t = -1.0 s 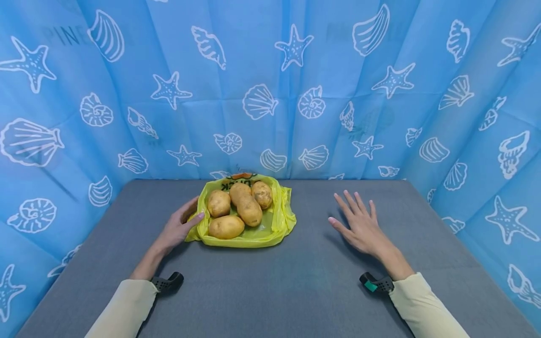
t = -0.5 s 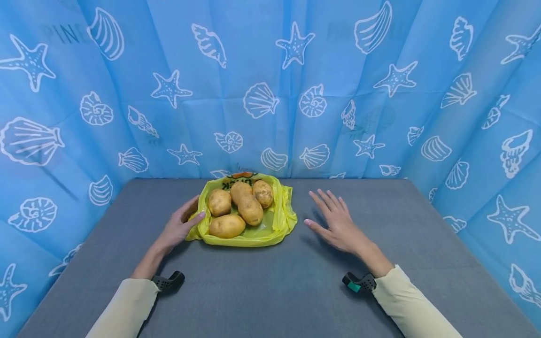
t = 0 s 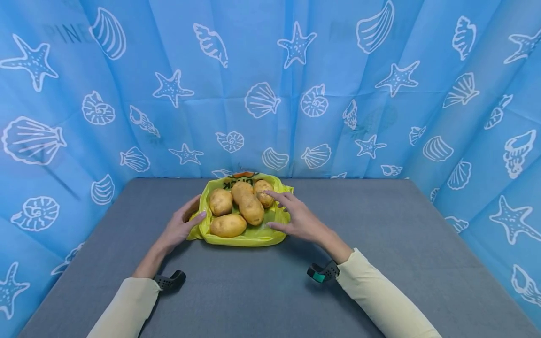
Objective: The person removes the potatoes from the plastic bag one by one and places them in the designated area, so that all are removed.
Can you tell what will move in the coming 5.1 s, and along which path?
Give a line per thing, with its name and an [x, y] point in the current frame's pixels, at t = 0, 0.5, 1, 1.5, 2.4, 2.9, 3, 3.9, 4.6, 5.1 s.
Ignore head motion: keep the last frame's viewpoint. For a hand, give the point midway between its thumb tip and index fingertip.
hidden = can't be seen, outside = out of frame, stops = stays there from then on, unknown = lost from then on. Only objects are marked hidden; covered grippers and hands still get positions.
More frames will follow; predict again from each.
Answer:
oval yellow potato: [251, 209] [251, 209] [251, 209] [255, 203] [287, 183] [307, 186] stops
right hand: [272, 208] [256, 211] [255, 211] [259, 205] [288, 183] [310, 183] [311, 183] [315, 188] stops

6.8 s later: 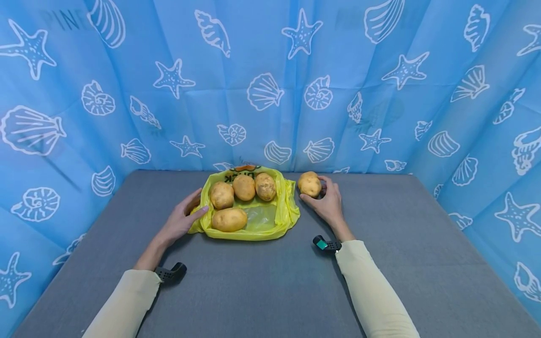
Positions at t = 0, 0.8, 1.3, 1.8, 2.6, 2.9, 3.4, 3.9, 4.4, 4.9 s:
right hand: [315, 186] [315, 186] [316, 185] [317, 176] [253, 198] [239, 212] [238, 214] [237, 216] [235, 220] [237, 221]

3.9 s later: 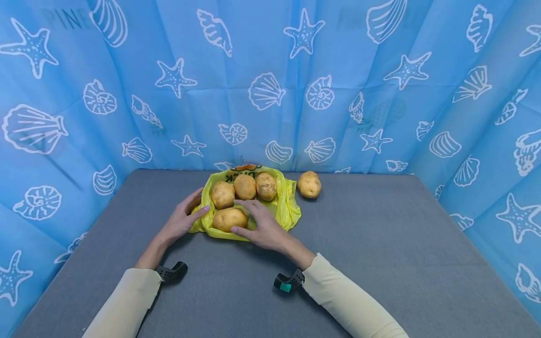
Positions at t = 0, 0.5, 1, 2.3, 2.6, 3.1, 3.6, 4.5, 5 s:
large oblong yellow potato: [230, 220] [231, 221] [234, 221] [242, 223] [242, 223] [242, 223] [245, 215] [280, 184] [310, 172]
right hand: [238, 215] [236, 219] [238, 221] [243, 222] [242, 222] [243, 222] [246, 214] [280, 182] [313, 168]

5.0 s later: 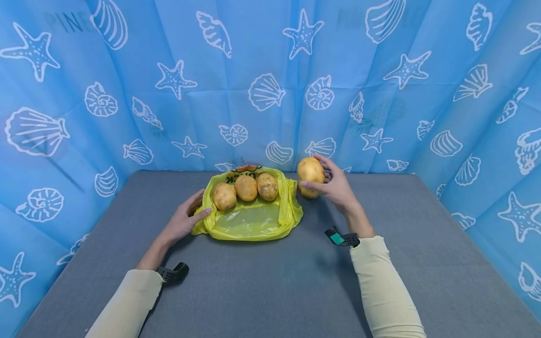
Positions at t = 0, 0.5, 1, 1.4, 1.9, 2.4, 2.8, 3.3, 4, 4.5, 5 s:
large oblong yellow potato: [310, 172] [332, 174] [337, 184] stops
right hand: [313, 168] [336, 169] [341, 180] [340, 182] [339, 181] [339, 181] [341, 181] [342, 181] [347, 170] [331, 165] [306, 172]

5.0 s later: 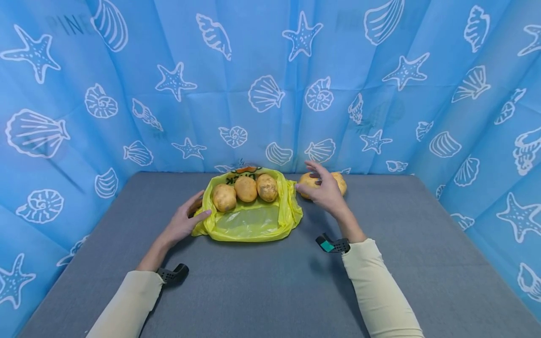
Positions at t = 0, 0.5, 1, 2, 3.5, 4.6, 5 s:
brown-speckled potato: [266, 188] [266, 188] [266, 188] [266, 188] [309, 177] [361, 173] [363, 179]
right hand: [306, 173] [286, 182] [275, 180] [265, 186] [311, 174] [365, 165] [370, 173]

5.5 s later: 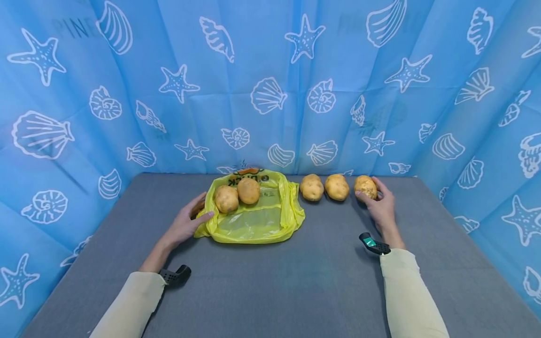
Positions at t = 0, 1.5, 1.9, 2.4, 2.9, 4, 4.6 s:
right hand: [371, 184] [369, 186] [369, 186] [369, 185] [371, 184] [353, 168] [315, 175]

